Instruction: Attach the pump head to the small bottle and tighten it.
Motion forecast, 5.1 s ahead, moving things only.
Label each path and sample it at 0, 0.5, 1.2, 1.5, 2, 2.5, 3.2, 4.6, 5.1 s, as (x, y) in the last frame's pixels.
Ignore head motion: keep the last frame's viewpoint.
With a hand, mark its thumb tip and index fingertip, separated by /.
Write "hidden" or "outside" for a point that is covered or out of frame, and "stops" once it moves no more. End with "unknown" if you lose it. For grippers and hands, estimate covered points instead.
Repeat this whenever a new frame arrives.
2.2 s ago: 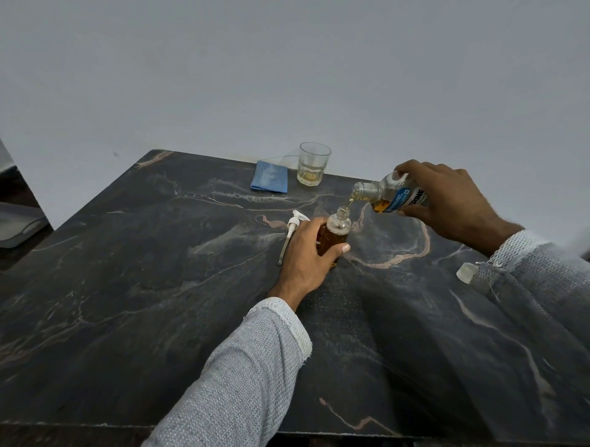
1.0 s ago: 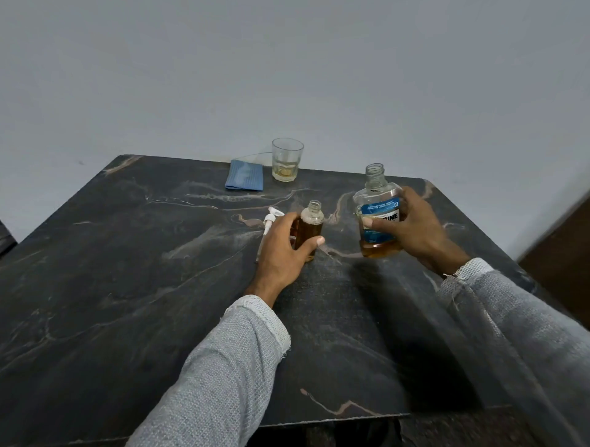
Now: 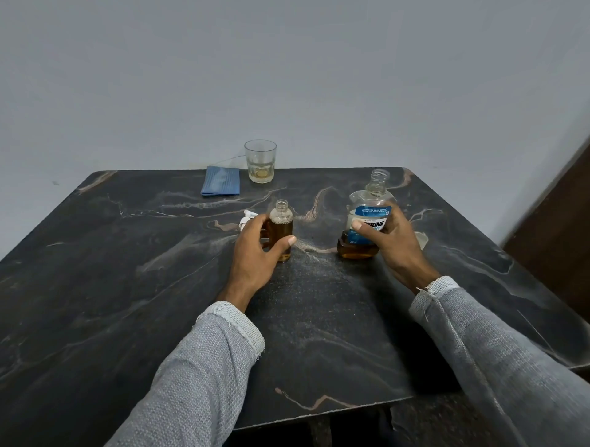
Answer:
white pump head: (246, 220) (246, 220) (250, 219) (247, 219) (249, 217) (243, 215) (257, 104) (279, 199) (279, 199)
left hand: (290, 235)/(270, 212) (292, 234)/(271, 211) (242, 213)/(248, 211) (242, 215)/(242, 213) (253, 210)/(239, 211) (251, 217)/(244, 217) (270, 110)/(261, 99) (292, 204)/(279, 193) (289, 205)/(280, 194)
right hand: (356, 223)/(368, 201) (378, 230)/(405, 220) (267, 243)/(292, 211) (268, 239)/(287, 212) stops

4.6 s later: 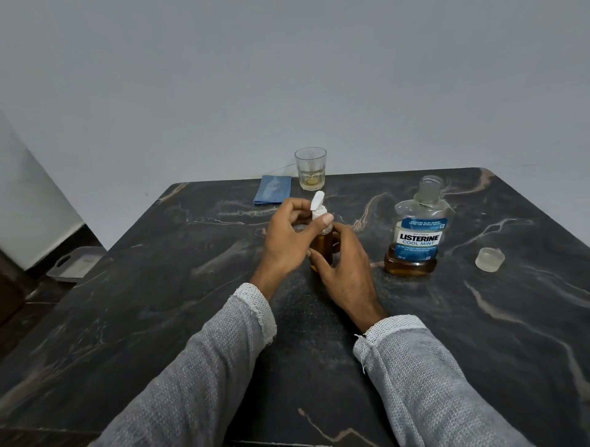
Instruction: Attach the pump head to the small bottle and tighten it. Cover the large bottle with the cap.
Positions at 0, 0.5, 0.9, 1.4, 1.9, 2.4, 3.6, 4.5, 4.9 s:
translucent bottle cap: (490, 259) (490, 259) (490, 259) (490, 259) (490, 259) (490, 259) (489, 259) (457, 175) (432, 182)
left hand: (329, 215)/(316, 204) (327, 216)/(317, 204) (327, 212)/(318, 203) (328, 215)/(325, 205) (332, 215)/(327, 204) (324, 216)/(330, 209) (419, 247)/(395, 216) (419, 253)/(411, 231) (421, 254)/(409, 227)
right hand: (307, 251)/(327, 223) (307, 250)/(327, 223) (307, 251)/(326, 223) (309, 250)/(326, 223) (310, 249)/(325, 222) (309, 248)/(324, 225) (471, 260)/(495, 236) (446, 188)/(442, 159) (433, 192)/(408, 174)

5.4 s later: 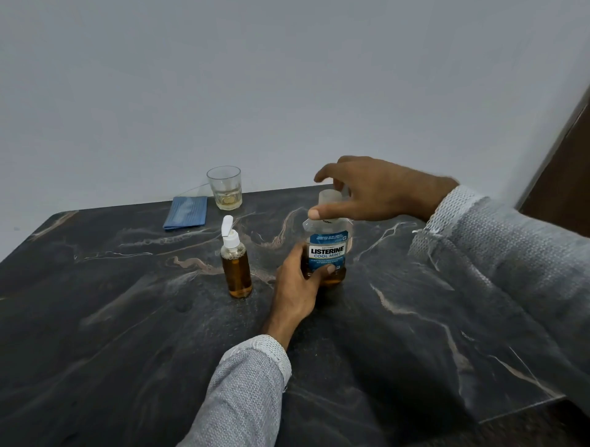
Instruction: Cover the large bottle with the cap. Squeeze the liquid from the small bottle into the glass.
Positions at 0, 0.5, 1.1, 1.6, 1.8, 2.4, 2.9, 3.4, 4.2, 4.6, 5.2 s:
large Listerine bottle: (327, 247) (327, 247) (328, 247) (328, 246) (328, 247) (326, 248) (326, 249) (329, 248) (400, 217) (402, 216) (401, 223)
translucent bottle cap: (330, 198) (330, 198) (329, 200) (329, 200) (328, 203) (327, 202) (329, 206) (335, 205) (411, 180) stops
left hand: (331, 265)/(320, 240) (331, 266)/(320, 241) (334, 266)/(323, 243) (331, 267)/(321, 241) (330, 267)/(318, 241) (330, 267)/(318, 242) (324, 259)/(316, 244) (303, 249)/(306, 237) (323, 266)/(307, 241) (323, 267)/(307, 241) (307, 275)/(301, 254)
right hand: (310, 211)/(315, 182) (308, 206)/(326, 191) (309, 205)/(332, 195) (312, 203)/(328, 194) (318, 203)/(322, 197) (315, 203)/(322, 198) (338, 222)/(351, 195) (324, 277)/(336, 249) (382, 241)/(404, 229) (384, 240)/(406, 228) (395, 248)/(420, 243)

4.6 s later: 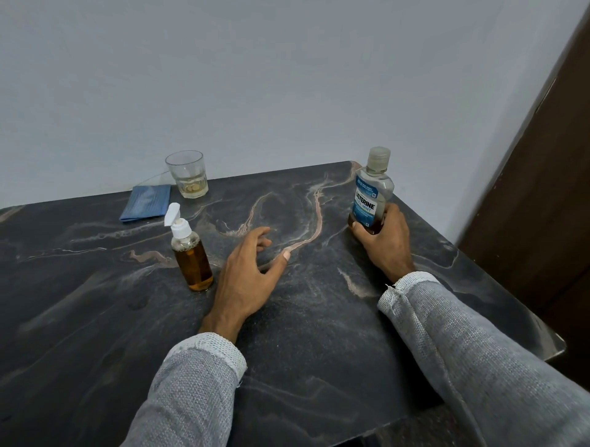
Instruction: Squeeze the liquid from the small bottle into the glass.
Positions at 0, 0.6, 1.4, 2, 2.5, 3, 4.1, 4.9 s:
small clear bottle: (193, 262) (193, 262) (194, 260) (198, 264) (234, 218) (238, 198) (238, 245) (195, 286)
white pump head: (180, 226) (180, 226) (180, 226) (184, 229) (228, 176) (230, 162) (222, 198) (161, 238)
clear drinking glass: (188, 174) (188, 174) (188, 174) (188, 174) (188, 174) (188, 173) (169, 238) (165, 254)
left hand: (286, 254)/(270, 227) (268, 262)/(261, 241) (155, 271)/(147, 258) (188, 278)/(185, 250) (175, 212)/(162, 198) (200, 179)/(165, 165) (195, 263)/(152, 222) (188, 272)/(152, 236)
right hand: (353, 223)/(375, 209) (362, 230)/(388, 224) (180, 265)/(190, 221) (178, 262)/(202, 188) (215, 203)/(232, 151) (217, 185)/(229, 138) (213, 223)/(219, 168) (157, 257)/(150, 202)

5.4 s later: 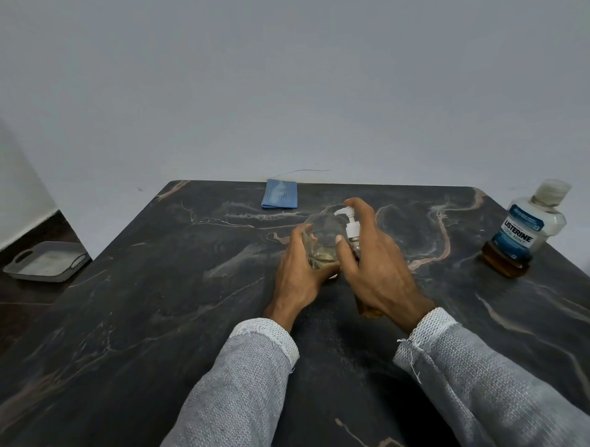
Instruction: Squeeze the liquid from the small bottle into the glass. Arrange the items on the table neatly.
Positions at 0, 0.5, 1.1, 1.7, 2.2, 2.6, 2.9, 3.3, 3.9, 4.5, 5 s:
small clear bottle: (362, 277) (363, 277) (378, 283) (362, 280) (374, 284) (374, 273) (378, 269) (382, 275) (396, 270) (381, 226) (369, 192)
white pump head: (353, 227) (352, 226) (370, 230) (351, 229) (365, 231) (375, 226) (386, 228) (392, 240) (409, 238) (389, 195) (375, 165)
clear drinking glass: (326, 241) (327, 242) (327, 243) (327, 243) (327, 242) (327, 243) (327, 242) (327, 244) (327, 244) (324, 218) (324, 185)
left hand: (349, 263)/(315, 222) (350, 264)/(314, 222) (350, 266)/(313, 223) (350, 263)/(314, 224) (350, 265)/(312, 222) (348, 265)/(312, 223) (346, 265)/(310, 223) (346, 264)/(308, 224) (342, 268)/(309, 231) (332, 239)/(309, 214) (330, 204)/(311, 186)
right hand: (337, 234)/(344, 200) (339, 231)/(343, 207) (357, 235)/(361, 214) (340, 234)/(342, 212) (352, 235)/(358, 213) (343, 237)/(375, 195) (350, 242)/(372, 208) (355, 254)/(379, 220) (372, 281)/(398, 248) (366, 240)/(383, 216) (358, 204)/(371, 189)

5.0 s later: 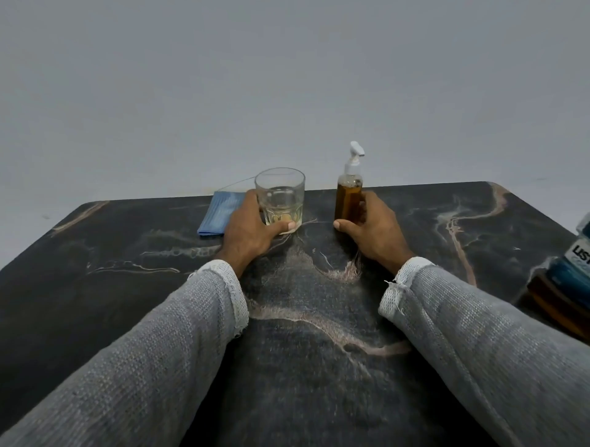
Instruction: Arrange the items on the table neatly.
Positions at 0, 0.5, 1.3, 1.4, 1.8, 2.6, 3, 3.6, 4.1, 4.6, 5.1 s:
large Listerine bottle: (567, 281) (567, 281) (567, 281) (567, 281) (567, 281) (567, 281) (567, 281) (567, 281) outside (500, 256) (437, 211)
small clear bottle: (348, 203) (336, 179) stops
white pump head: (353, 164) (339, 147) stops
translucent bottle cap: outside outside outside outside outside outside outside outside outside (531, 192) (454, 157)
clear drinking glass: (280, 199) (280, 183) stops
left hand: (295, 224)/(268, 199) (291, 205)/(267, 187) (290, 202)/(268, 188) (290, 202)/(268, 188) (291, 202)/(269, 188) (291, 208)/(267, 191) (300, 244)/(275, 214) (423, 368)/(377, 296) (424, 356)/(380, 289) (390, 323)/(359, 272) (343, 270)/(326, 231)
right hand: (334, 221)/(352, 197) (325, 199)/(341, 178) (321, 202)/(339, 180) (322, 201)/(339, 180) (321, 202)/(339, 182) (322, 206)/(347, 173) (342, 241)/(357, 213) (486, 344)/(491, 319) (588, 302)/outside (490, 302)/(511, 268) (432, 247)/(443, 220)

